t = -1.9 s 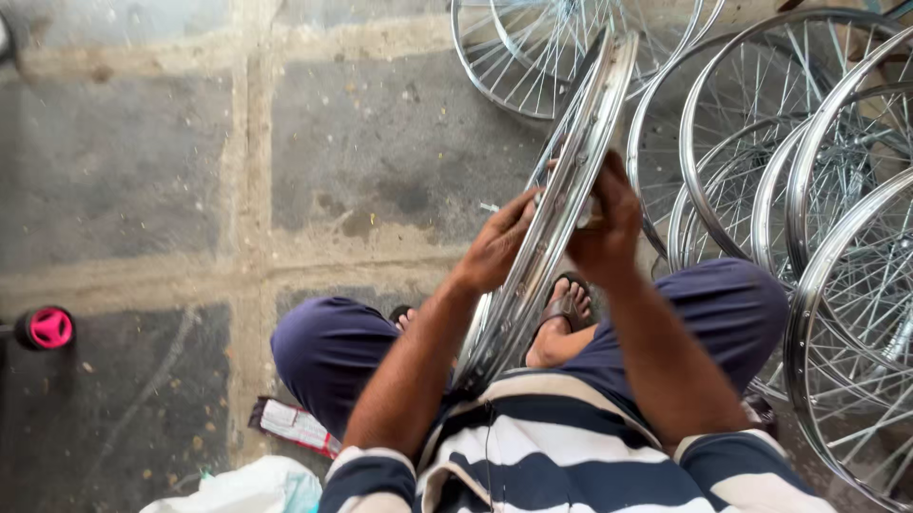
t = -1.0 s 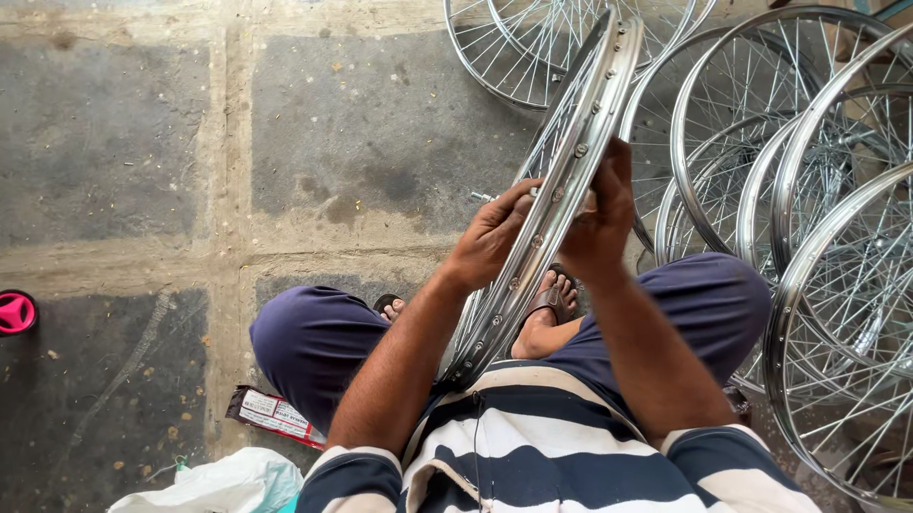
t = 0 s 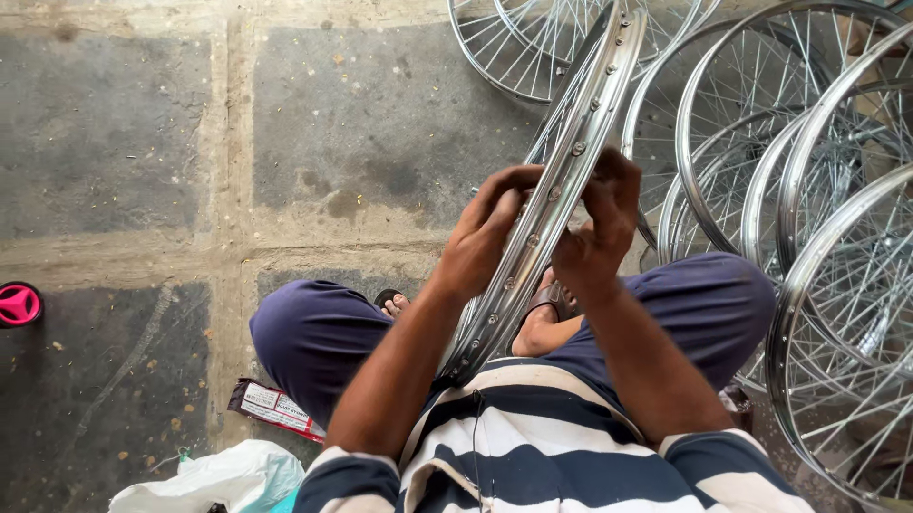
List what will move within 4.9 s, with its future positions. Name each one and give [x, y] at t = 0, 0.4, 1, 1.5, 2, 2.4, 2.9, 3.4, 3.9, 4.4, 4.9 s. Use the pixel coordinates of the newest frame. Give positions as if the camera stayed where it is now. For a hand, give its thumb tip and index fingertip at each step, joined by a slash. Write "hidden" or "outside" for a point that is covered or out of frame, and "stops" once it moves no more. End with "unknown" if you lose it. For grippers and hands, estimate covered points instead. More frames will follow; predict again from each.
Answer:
chrome spoked bicycle wheel: [544, 202] [531, 194] [526, 189] [529, 192] [523, 200] [525, 195] stops
small metal spoke wrench: [578, 219] [567, 183] [561, 198] hidden hidden hidden hidden hidden hidden [556, 200] [553, 210]
left hand: [517, 199]/[539, 171] [513, 295]/[508, 189] [520, 288]/[480, 171] [533, 281]/[484, 174] [529, 290]/[495, 186] [526, 288]/[495, 189] [530, 284]/[501, 190] [527, 285]/[500, 195] [528, 285]/[496, 192] [532, 288]/[497, 193] [519, 293]/[489, 194]
right hand: [543, 199]/[562, 170] [552, 209]/[577, 171] [525, 197]/[547, 177] [563, 209]/[538, 175] [502, 202]/[499, 167] [530, 204]/[525, 175] [566, 207]/[552, 180] [507, 214]/[498, 183] [545, 206]/[532, 177] [563, 211]/[555, 171] [513, 210]/[537, 180]

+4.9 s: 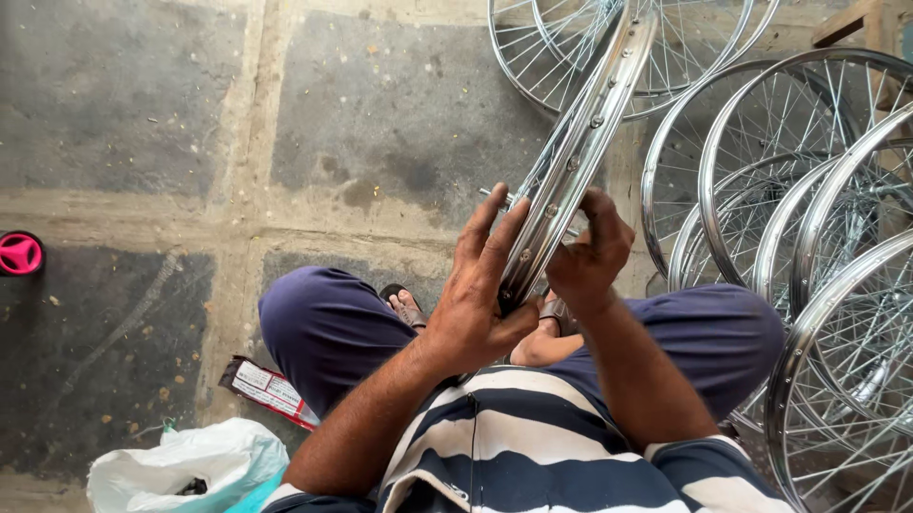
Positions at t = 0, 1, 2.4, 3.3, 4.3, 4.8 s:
left hand: [532, 304]/[516, 201] [497, 214]/[522, 193] [507, 208]/[534, 197] [520, 199]/[546, 213] [506, 217]/[533, 202] [494, 221]/[511, 193]
right hand: [536, 220]/[564, 193] [525, 242]/[540, 196] [526, 200]/[545, 178] [536, 240]/[538, 189] [522, 217]/[540, 188] [524, 210]/[536, 191]

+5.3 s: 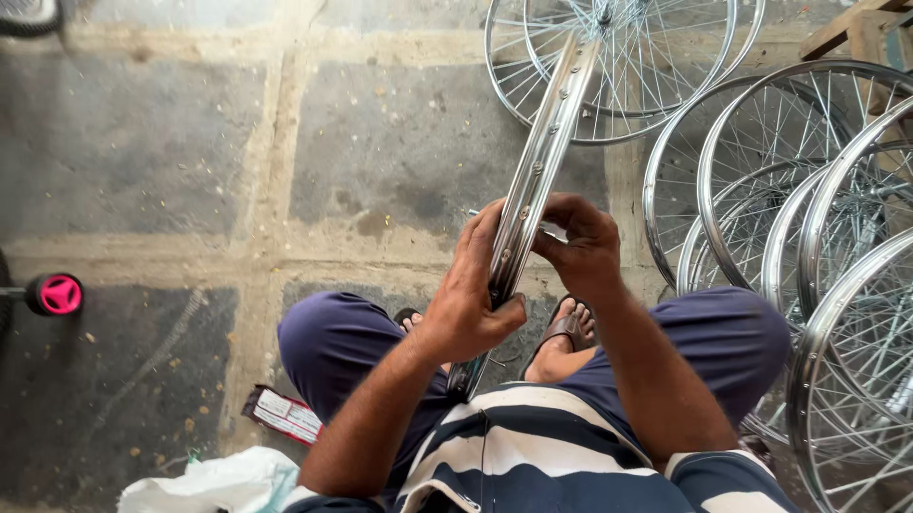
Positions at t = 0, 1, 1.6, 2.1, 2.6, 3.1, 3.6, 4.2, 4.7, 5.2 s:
left hand: [511, 302]/[498, 200] [531, 305]/[502, 208] [531, 301]/[498, 208] [533, 295]/[497, 204] [527, 301]/[502, 207] [525, 301]/[500, 208] [529, 302]/[500, 210] [530, 297]/[500, 208] [533, 301]/[510, 213] [537, 304]/[508, 214]
right hand: [533, 244]/[541, 211] [514, 230]/[513, 205] [547, 235]/[542, 197] [549, 231]/[532, 210] [558, 233]/[557, 214] [526, 225]/[545, 205] [525, 243]/[517, 216] [557, 232]/[559, 205] [562, 236]/[540, 202] [518, 228]/[507, 208]

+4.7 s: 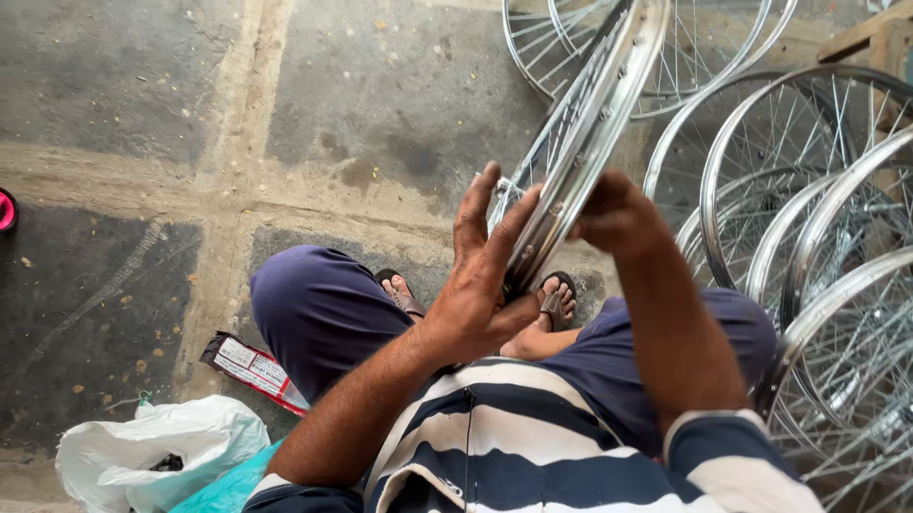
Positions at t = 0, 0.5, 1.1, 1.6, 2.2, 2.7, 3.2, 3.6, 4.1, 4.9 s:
left hand: [542, 288]/[534, 193] [545, 291]/[532, 193] [550, 286]/[531, 190] [541, 287]/[523, 189] [544, 293]/[528, 197] [549, 293]/[531, 199] [527, 302]/[528, 199] [514, 307]/[517, 213] [514, 319]/[515, 224] [542, 263]/[544, 147]
right hand: [578, 223]/[559, 185] [532, 209]/[522, 187] [554, 218]/[547, 181] [567, 204]/[550, 182] [543, 216]/[564, 173] [579, 209]/[561, 187] [535, 206]/[565, 200] [580, 218]/[584, 204] [558, 205]/[549, 173] [595, 197]/[601, 173]

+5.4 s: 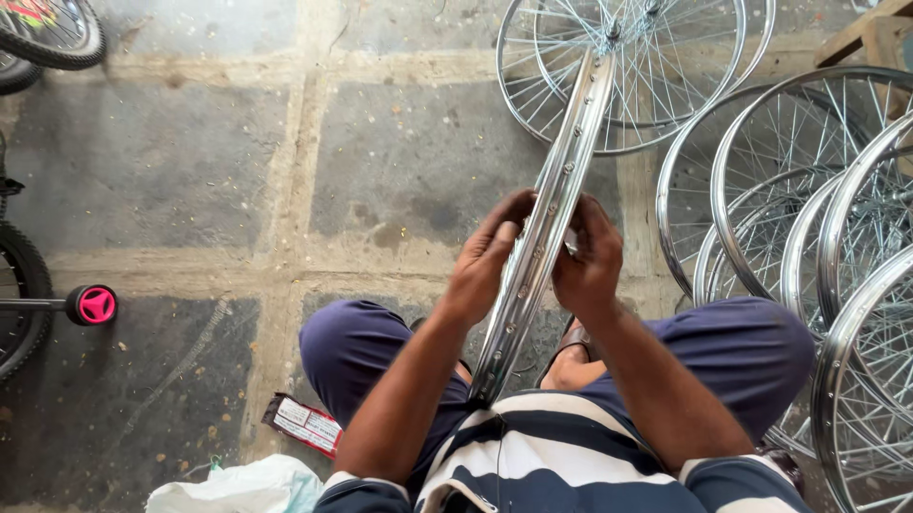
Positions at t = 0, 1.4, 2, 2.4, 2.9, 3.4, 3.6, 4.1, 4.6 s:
small metal spoke wrench: hidden hidden [569, 236] [569, 236] [569, 235] [575, 235] [568, 241] [562, 223] [547, 213]
left hand: [512, 232]/[524, 197] [521, 212]/[547, 219] [528, 216]/[557, 222] [520, 220]/[549, 219] [515, 227]/[544, 213] [514, 231]/[544, 219] [521, 217]/[550, 229] [523, 337]/[501, 245] [520, 308]/[494, 202]
right hand: [547, 231]/[557, 198] [541, 240]/[544, 194] [537, 241]/[536, 204] [536, 243]/[549, 189] [515, 238]/[530, 195] [526, 227]/[545, 195] [533, 250]/[541, 199] [540, 232]/[554, 212] [551, 211]/[534, 192]

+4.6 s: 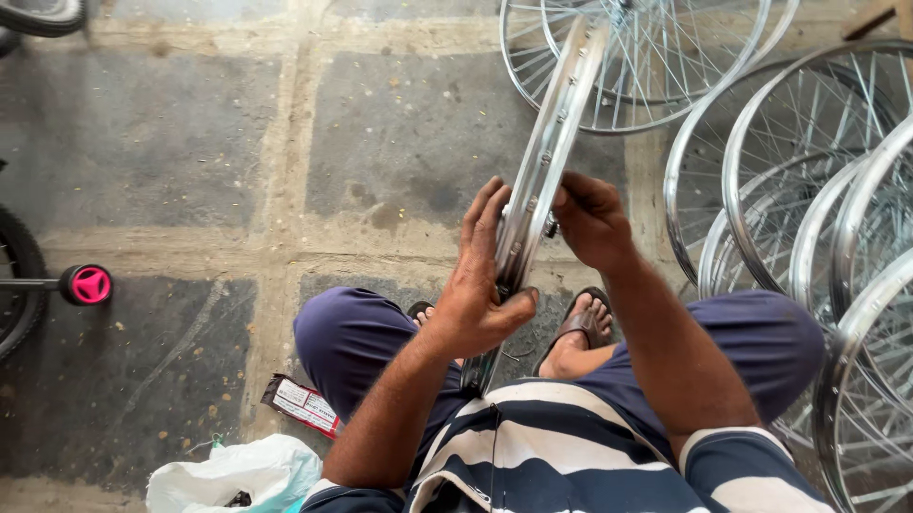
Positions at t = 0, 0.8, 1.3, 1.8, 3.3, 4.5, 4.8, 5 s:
small metal spoke wrench: [558, 198] hidden hidden [574, 213] hidden [574, 218] stops
right hand: [562, 196]/[544, 175] [556, 224]/[528, 192] [519, 209]/[524, 177] [544, 203]/[550, 185] [565, 222]/[546, 189] [553, 211]/[554, 192] [545, 222]/[535, 191] [537, 208]/[566, 203]

